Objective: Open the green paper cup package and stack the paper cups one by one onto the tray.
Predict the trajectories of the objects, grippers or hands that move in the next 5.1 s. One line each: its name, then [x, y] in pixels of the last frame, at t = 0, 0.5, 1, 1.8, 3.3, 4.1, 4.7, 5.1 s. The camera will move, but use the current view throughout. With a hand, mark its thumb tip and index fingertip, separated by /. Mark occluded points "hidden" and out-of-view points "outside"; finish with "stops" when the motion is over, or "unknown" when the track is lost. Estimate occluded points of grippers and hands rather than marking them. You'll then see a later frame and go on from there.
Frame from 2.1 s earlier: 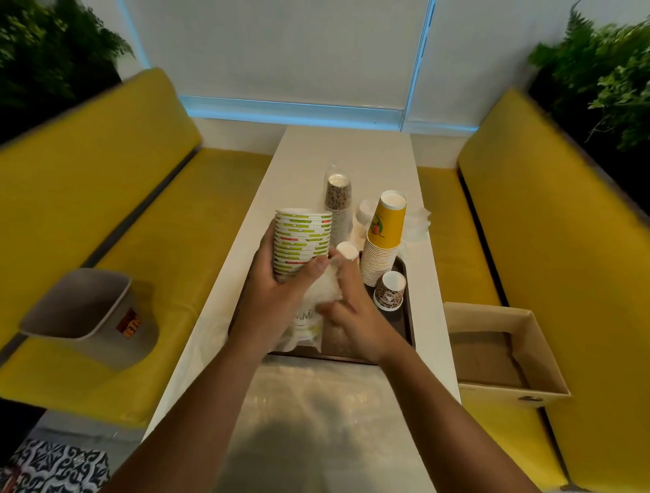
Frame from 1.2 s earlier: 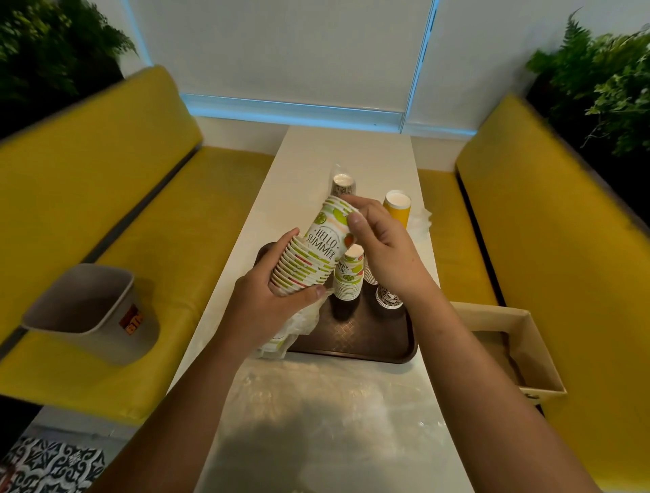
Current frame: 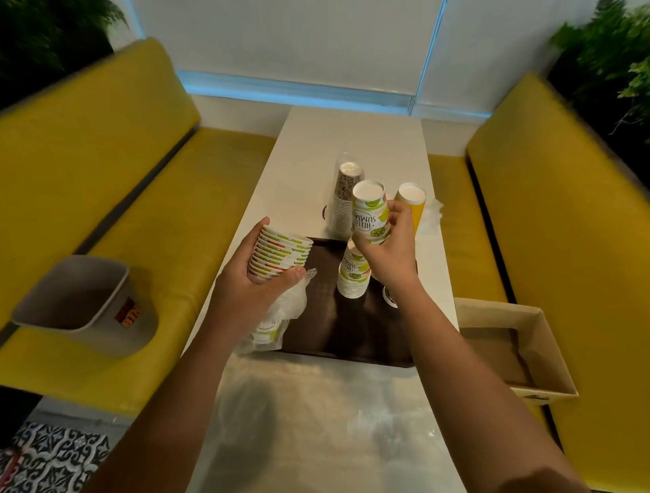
stack of green paper cups: [276, 270] [285, 275] [296, 284] [285, 293] [298, 287] [288, 292] [291, 288] [308, 270]
clear plastic cup sleeve: [282, 310] [290, 312] [300, 329] [294, 333] [306, 329] [296, 327] [301, 321] [324, 305]
green printed paper cup: [371, 212] [357, 255] [356, 270] hidden hidden hidden hidden hidden
green printed paper cup: hidden hidden [314, 253] [339, 250] [363, 255] hidden hidden hidden
green printed paper cup: hidden hidden hidden hidden [310, 258] [346, 256] [355, 244] [374, 246]
left hand: [300, 267]/[270, 219] [310, 273]/[279, 225] [327, 289]/[303, 249] [311, 290]/[290, 256] [327, 289]/[305, 267] [316, 284]/[290, 257] [321, 284]/[293, 255] [332, 240]/[312, 240]
right hand: [354, 231]/[382, 204] [351, 259]/[364, 231] [324, 264]/[319, 264] [360, 268]/[381, 239] [323, 256]/[320, 265] [340, 278]/[355, 202] [350, 255]/[355, 233] [332, 291]/[338, 255]

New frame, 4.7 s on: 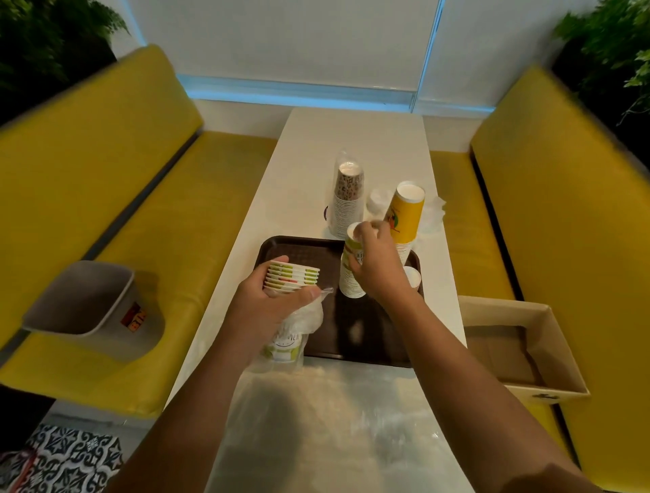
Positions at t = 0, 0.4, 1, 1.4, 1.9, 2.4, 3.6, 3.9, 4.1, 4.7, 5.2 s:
stack of green paper cups: [289, 290] [305, 271] [360, 276] [370, 313] [366, 325] [330, 305] [316, 289] [339, 302] [353, 306] [328, 286] [293, 275]
clear plastic cup sleeve: [300, 322] [322, 306] [387, 322] [386, 373] [376, 380] [347, 358] [327, 338] [347, 351] [361, 356] [337, 344] [302, 329]
green printed paper cup: [354, 244] [372, 246] [372, 246] [372, 246] [372, 246] hidden hidden hidden hidden hidden hidden
green printed paper cup: hidden hidden hidden [374, 279] [404, 269] [388, 246] [369, 235] [369, 235] [369, 235] hidden hidden
green printed paper cup: hidden hidden hidden hidden hidden hidden [320, 261] [349, 265] [371, 270] [384, 249] [369, 210]
green printed paper cup: hidden hidden hidden hidden hidden hidden hidden hidden hidden [333, 262] [296, 254]
left hand: [319, 285]/[292, 256] [327, 241]/[309, 241] [394, 282]/[357, 260] [406, 325]/[367, 280] [397, 341]/[360, 289] [365, 309]/[322, 270] [345, 294]/[321, 264] [369, 311]/[343, 271] [383, 319]/[357, 274] [362, 298]/[324, 262] [320, 286]/[290, 255]
right hand: [350, 255]/[355, 233] [329, 292]/[335, 256] [403, 305]/[389, 284] [399, 289]/[388, 291] [442, 261]/[440, 273] [372, 278]/[404, 197] [332, 261]/[327, 263] [366, 253]/[355, 262] [392, 245]/[381, 261] [391, 279]/[412, 204] [354, 228]/[371, 191]

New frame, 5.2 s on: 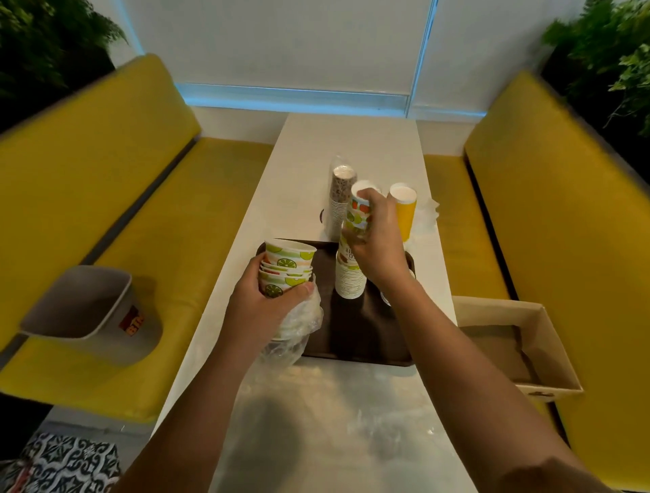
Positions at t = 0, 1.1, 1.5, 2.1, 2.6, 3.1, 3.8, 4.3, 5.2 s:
stack of green paper cups: [286, 274] [315, 288] [332, 291] [300, 272] [287, 274] hidden hidden hidden hidden
clear plastic cup sleeve: [296, 326] [321, 334] [337, 339] [310, 320] [293, 320] [309, 331] [326, 336] [304, 319] [278, 306]
green printed paper cup: [289, 254] [336, 249] [353, 258] [352, 244] [348, 234] [352, 234] [360, 235] [360, 235] hidden
green printed paper cup: hidden hidden hidden hidden hidden [315, 262] [352, 263] [366, 194] [348, 223]
left hand: [313, 285]/[284, 256] [345, 293]/[316, 252] [360, 299]/[335, 257] [324, 271]/[297, 239] [311, 278]/[286, 242] [333, 290]/[312, 255] [337, 280]/[323, 255] [311, 273]/[298, 252] [286, 258]/[280, 243]
right hand: [346, 229]/[362, 193] [345, 233]/[334, 235] [362, 243]/[352, 247] [351, 275]/[356, 194] [343, 248]/[355, 221] [331, 231]/[329, 246] [356, 293]/[354, 206] [355, 210]/[378, 165] [334, 237]/[359, 212]

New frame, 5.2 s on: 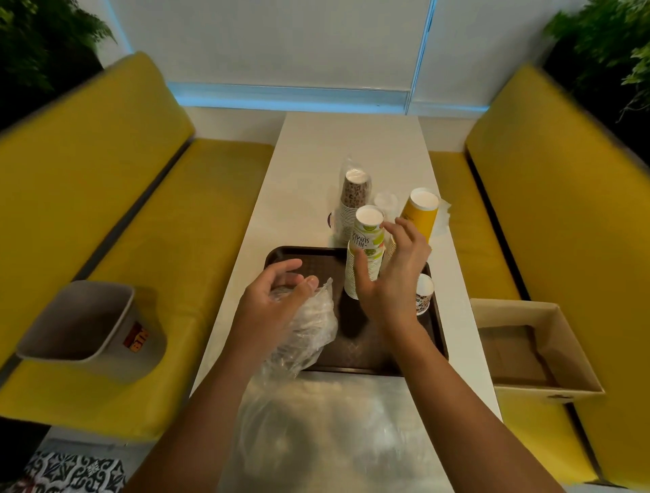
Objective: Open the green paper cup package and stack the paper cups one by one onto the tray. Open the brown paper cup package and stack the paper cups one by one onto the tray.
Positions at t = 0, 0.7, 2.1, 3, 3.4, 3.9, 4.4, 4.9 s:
clear plastic cup sleeve: [306, 329] [373, 306] [350, 410] [340, 428] [341, 429] [342, 430] [351, 437] [333, 410]
left hand: [314, 278]/[302, 259] [365, 308]/[361, 298] [301, 436]/[287, 392] [299, 436]/[283, 391] [299, 436]/[283, 391] [299, 436]/[284, 391] [300, 435]/[285, 390] [298, 436]/[284, 402]
right hand: [359, 251]/[387, 224] [415, 319]/[403, 319] [445, 410]/[476, 390] [379, 453]/[404, 412] [395, 452]/[418, 412] [417, 455]/[435, 418] [460, 455]/[477, 420] [444, 454]/[451, 431]

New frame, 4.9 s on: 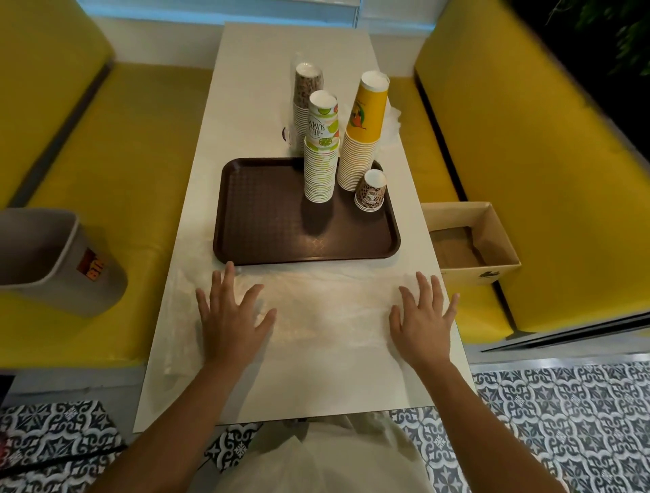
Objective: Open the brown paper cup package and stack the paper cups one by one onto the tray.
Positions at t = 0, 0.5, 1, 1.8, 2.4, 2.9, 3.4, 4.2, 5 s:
sleeved stack of brown paper cups: [304, 103] [304, 103] [304, 103] [304, 103] [303, 117] [301, 88] [327, 87] [381, 141] [397, 133]
left hand: [273, 312]/[257, 288] [279, 262]/[270, 250] [326, 157]/[306, 128] [291, 24]/[277, 3] [247, 81]/[250, 77] [242, 89]/[241, 86] outside [383, 64]/[383, 62] [377, 52]/outside
right hand: [398, 307]/[403, 294] [402, 282]/[407, 264] [450, 207]/[455, 179] [365, 15]/outside [301, 85]/[292, 61] [317, 56]/[312, 33] [403, 92]/[402, 76] [417, 182]/[434, 114] [430, 181]/[449, 111]

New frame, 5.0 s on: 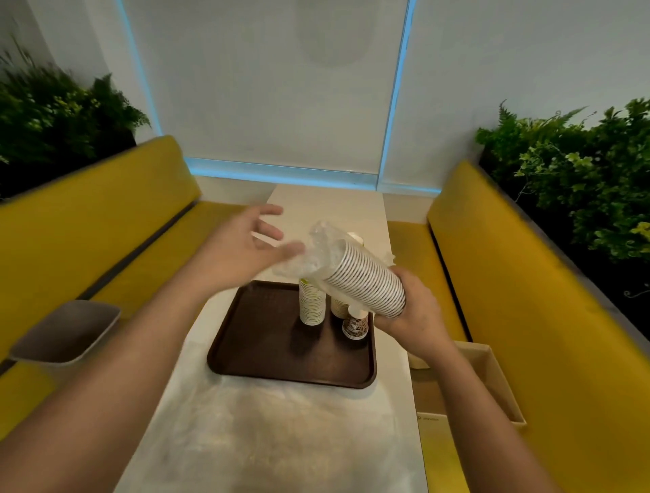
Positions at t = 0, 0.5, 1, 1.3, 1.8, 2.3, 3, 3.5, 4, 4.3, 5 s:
sleeved stack of brown paper cups: [364, 278] [353, 292] [330, 269] [340, 267] [336, 284] [312, 295] [301, 322] [301, 325] [306, 320] [298, 315] [277, 319]
brown patterned paper cup: hidden hidden hidden hidden hidden hidden [324, 274] [332, 277] [336, 270] [344, 270] [355, 307]
left hand: [301, 243]/[288, 211] [244, 191]/[224, 187] [354, 269]/[336, 256] [350, 283]/[322, 250] [362, 323]/[348, 287] [331, 291]/[300, 246] [322, 329]/[301, 271] [317, 332]/[309, 274] [323, 329]/[314, 268] [320, 318]/[303, 262] [296, 319]/[277, 270]
right hand: [368, 322]/[383, 271] [354, 337]/[371, 288] [315, 340]/[321, 311] [323, 339]/[324, 325] [318, 353]/[318, 336] [313, 360]/[305, 314] [331, 273]/[325, 257] [337, 265]/[329, 249] [343, 258]/[335, 247] [357, 284]/[344, 242] [341, 317]/[362, 300]

